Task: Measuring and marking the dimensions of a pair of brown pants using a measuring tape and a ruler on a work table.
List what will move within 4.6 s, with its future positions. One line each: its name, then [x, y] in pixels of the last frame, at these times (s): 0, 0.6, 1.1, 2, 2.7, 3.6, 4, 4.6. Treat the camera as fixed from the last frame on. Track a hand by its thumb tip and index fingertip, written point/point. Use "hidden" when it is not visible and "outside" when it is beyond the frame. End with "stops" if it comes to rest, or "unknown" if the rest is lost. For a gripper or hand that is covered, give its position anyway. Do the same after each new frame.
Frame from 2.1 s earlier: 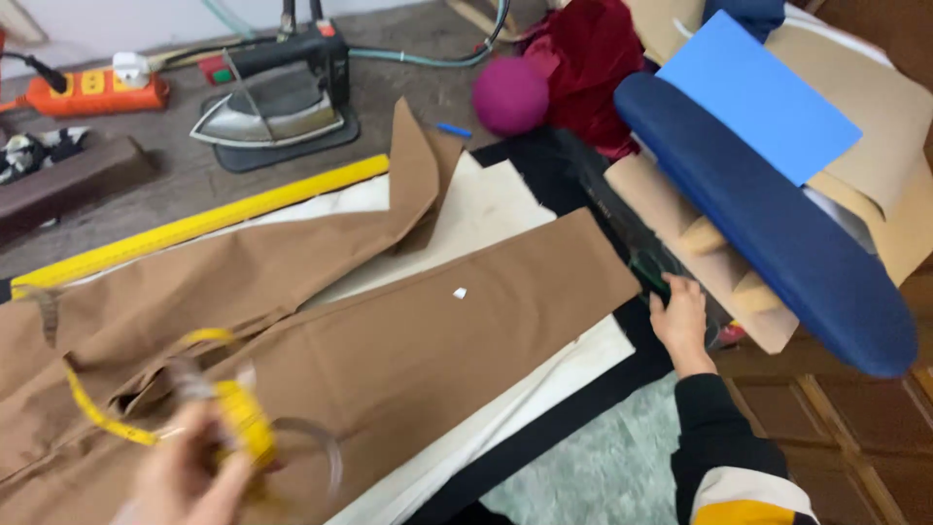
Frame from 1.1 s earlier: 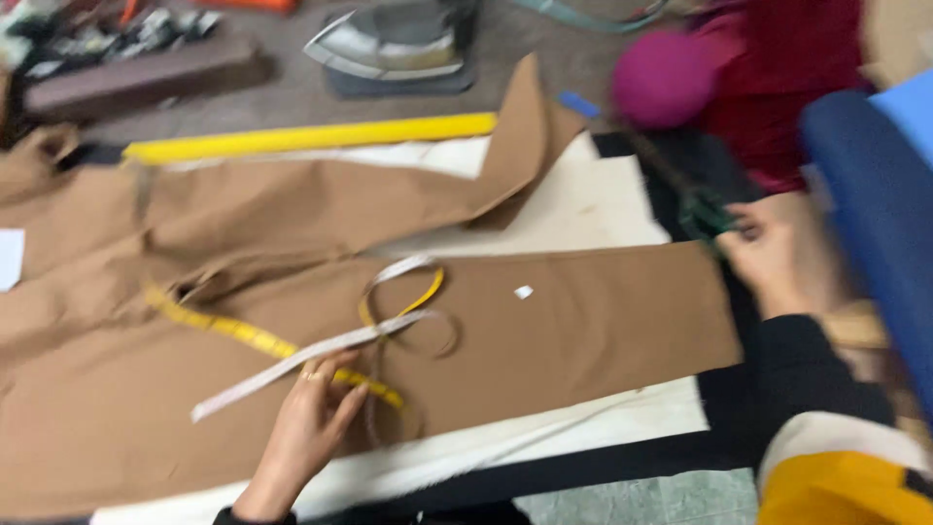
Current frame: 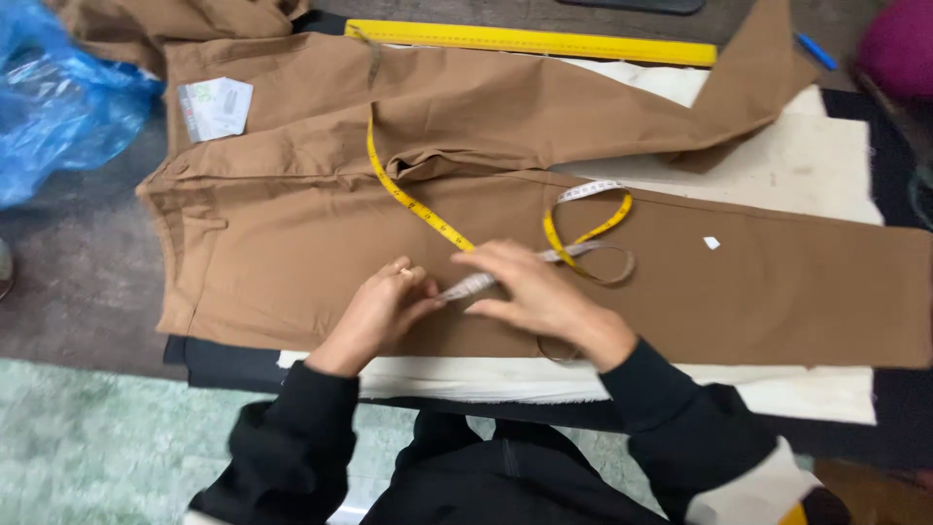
yellow and white measuring tape: [488, 265] [599, 328] [619, 371] [280, 338] [248, 325] [219, 323] [238, 319] [231, 318]
left hand: [434, 306]/[428, 297] [258, 276]/[259, 280] [310, 313]/[314, 314] [176, 307]/[176, 316] [155, 301]/[182, 297] [115, 296]/[184, 298] [174, 305]/[180, 299] [170, 299]/[178, 298]
right hand: [475, 307]/[459, 264] [926, 379]/[906, 361] unknown

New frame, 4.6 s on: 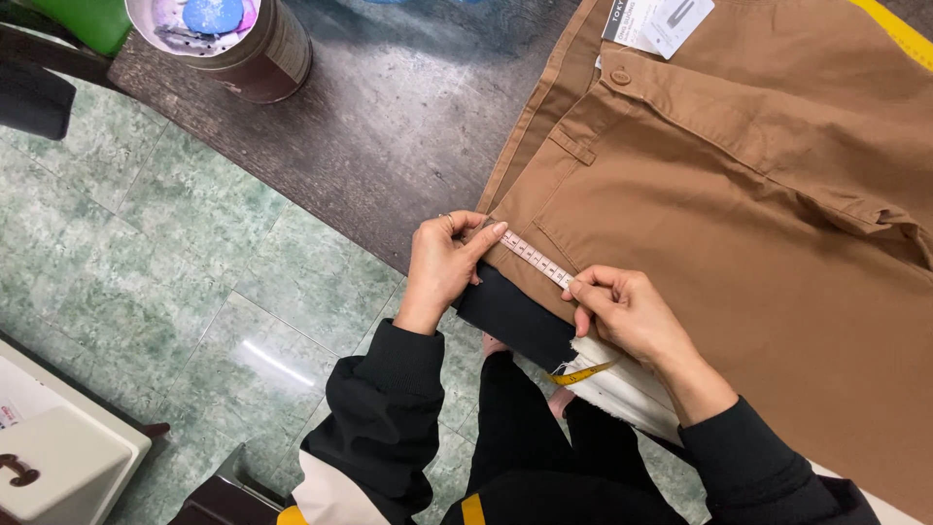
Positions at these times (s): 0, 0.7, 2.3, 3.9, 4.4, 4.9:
yellow and white measuring tape: [566, 286] [567, 285] [853, 459] [844, 471] [799, 446] outside
right hand: [572, 286]/[562, 298] [569, 285]/[563, 297] outside outside outside outside

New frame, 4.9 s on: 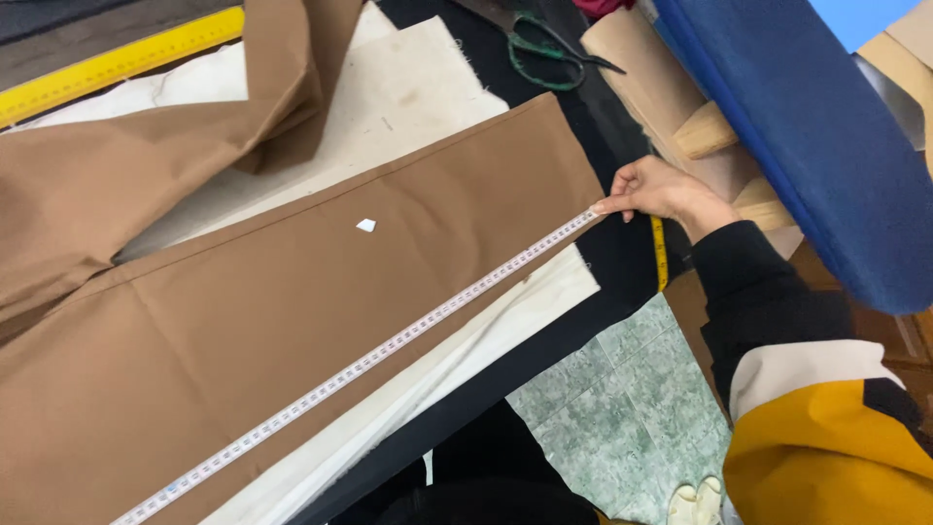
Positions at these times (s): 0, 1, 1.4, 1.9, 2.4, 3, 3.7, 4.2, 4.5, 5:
yellow and white measuring tape: [401, 338] [423, 330] [396, 338] [440, 317] [471, 296] [476, 293] [476, 294] [471, 295] [453, 309] [443, 315]
small white tailor's chalk: [366, 225] [366, 225] [363, 223] [602, 206] [605, 220] [604, 222] [607, 224] [601, 230] [593, 182] [535, 153]
left hand: [138, 416]/[101, 353] [601, 261]/[594, 226] [575, 267]/[566, 254] [593, 265]/[589, 230] [593, 263]/[594, 222] [595, 261]/[595, 223] [592, 261]/[595, 221] [593, 261]/[595, 223] [582, 256]/[588, 225] [569, 238]/[552, 237]
right hand: [596, 210]/[614, 207] [553, 145]/[551, 137] [362, 226]/[370, 219] [606, 208]/[609, 198] [611, 226]/[613, 218] [610, 228]/[611, 222] [616, 229]/[616, 225] [608, 236]/[610, 231] [604, 186]/[599, 175] [575, 227]/[554, 226]

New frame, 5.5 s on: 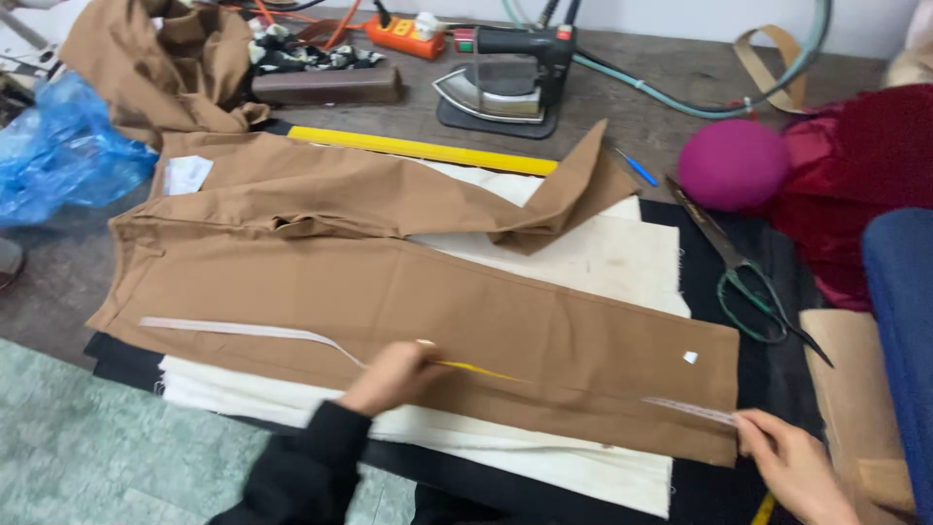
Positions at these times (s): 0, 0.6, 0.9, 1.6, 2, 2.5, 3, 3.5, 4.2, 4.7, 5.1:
yellow and white measuring tape: [459, 366] [470, 380] [551, 405] outside [799, 502] [755, 392] [690, 320] [687, 354] [637, 314] [601, 315] [537, 308]
small white tailor's chalk: [690, 356] [690, 356] [690, 356] [690, 356] [690, 356] [690, 356] [619, 330] [660, 220] [684, 231] stops
brown pants: [372, 262] [372, 262] [372, 262] [372, 262] [358, 270] [339, 279] [345, 276] [330, 281] [306, 273] [305, 232] [292, 243]
left hand: [448, 369]/[437, 373] [524, 407]/[520, 402] [545, 419]/[536, 397] [406, 393]/[434, 362] [299, 367]/[339, 321] [239, 350]/[275, 323] [258, 375]/[245, 311] [161, 376]/[165, 340] [183, 355]/[201, 318] [126, 185]/[141, 168] [160, 272]/[167, 235]
right hand: [741, 424]/[727, 425] [501, 423]/[489, 356] [552, 422]/[542, 382] outside [815, 416]/[798, 398] [607, 373]/[613, 367] [624, 331]/[630, 332] [658, 222]/[664, 215] [594, 301]/[596, 301] [566, 317]/[569, 318] [504, 316]/[507, 314]

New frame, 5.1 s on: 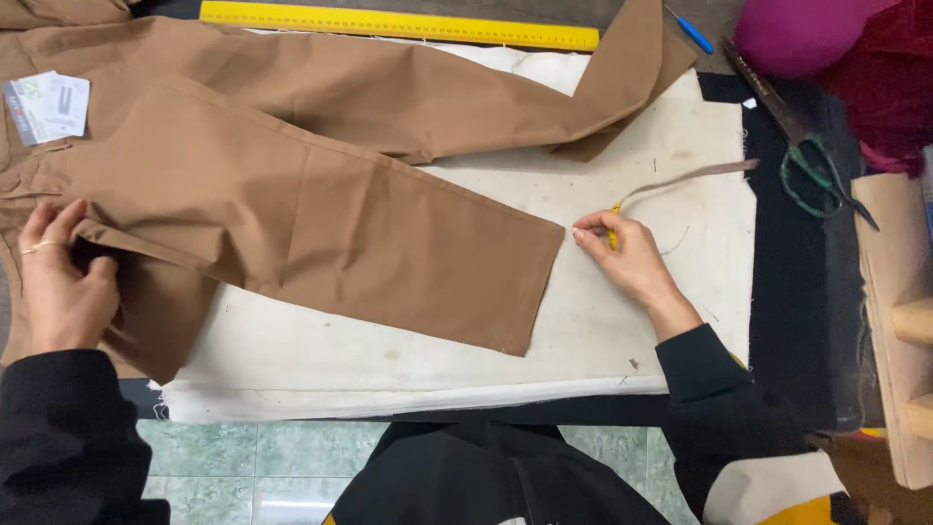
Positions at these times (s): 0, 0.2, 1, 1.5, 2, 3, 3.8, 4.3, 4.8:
yellow and white measuring tape: [620, 219] [637, 201] [520, 263] [464, 415] [517, 389] [548, 456] [403, 396] [266, 340] [342, 234]
small white tailor's chalk: [749, 104] [749, 104] [749, 104] hidden hidden [739, 94] [704, 245] [566, 362] [551, 356]
brown pants: [255, 182] [253, 174] [363, 159] stops
long yellow ruler: [399, 25] [399, 25] [399, 25] [404, 21] [527, 53] [308, 503] [303, 342] [300, 222] [353, 273]
left hand: [96, 263]/[79, 207] [48, 276]/[0, 205] [450, 255]/[463, 256] [345, 417]/[377, 402] [396, 413]/[377, 384] outside/[262, 503] unknown
right hand: [580, 233]/[578, 230] [600, 216]/[598, 212] [560, 171]/[525, 165] [522, 47]/[512, 19] [599, 62]/[611, 59] [754, 106]/[748, 94] [709, 243]/[710, 241] [569, 365]/[571, 362] [553, 360]/[556, 360]

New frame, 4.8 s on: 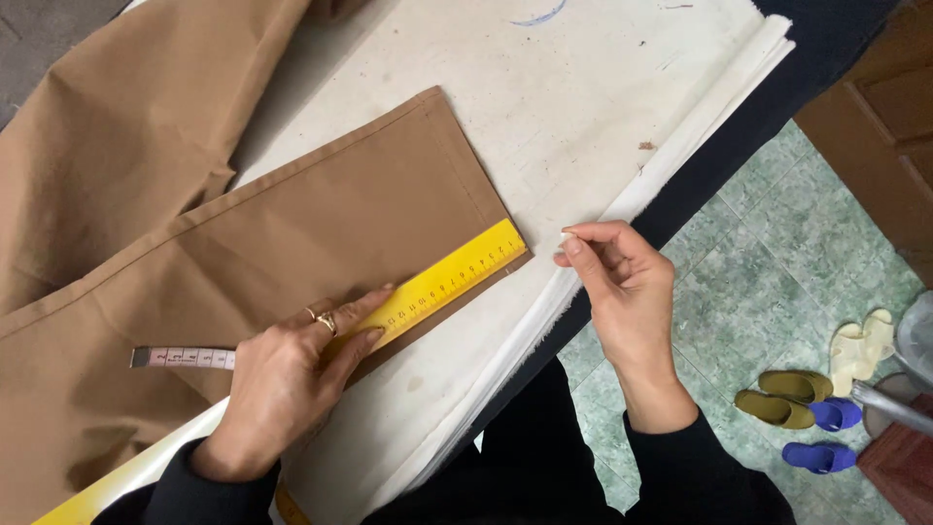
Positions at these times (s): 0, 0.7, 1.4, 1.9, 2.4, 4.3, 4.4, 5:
yellow and white measuring tape: [219, 360] [232, 355] [236, 355] [233, 355] [233, 356] hidden outside hidden
small white tailor's chalk: [564, 236] [568, 238] [572, 236] [579, 236] [581, 240] hidden hidden [663, 175]
long yellow ruler: [299, 365] [312, 358] [319, 352] [318, 352] [318, 354] hidden outside [709, 259]

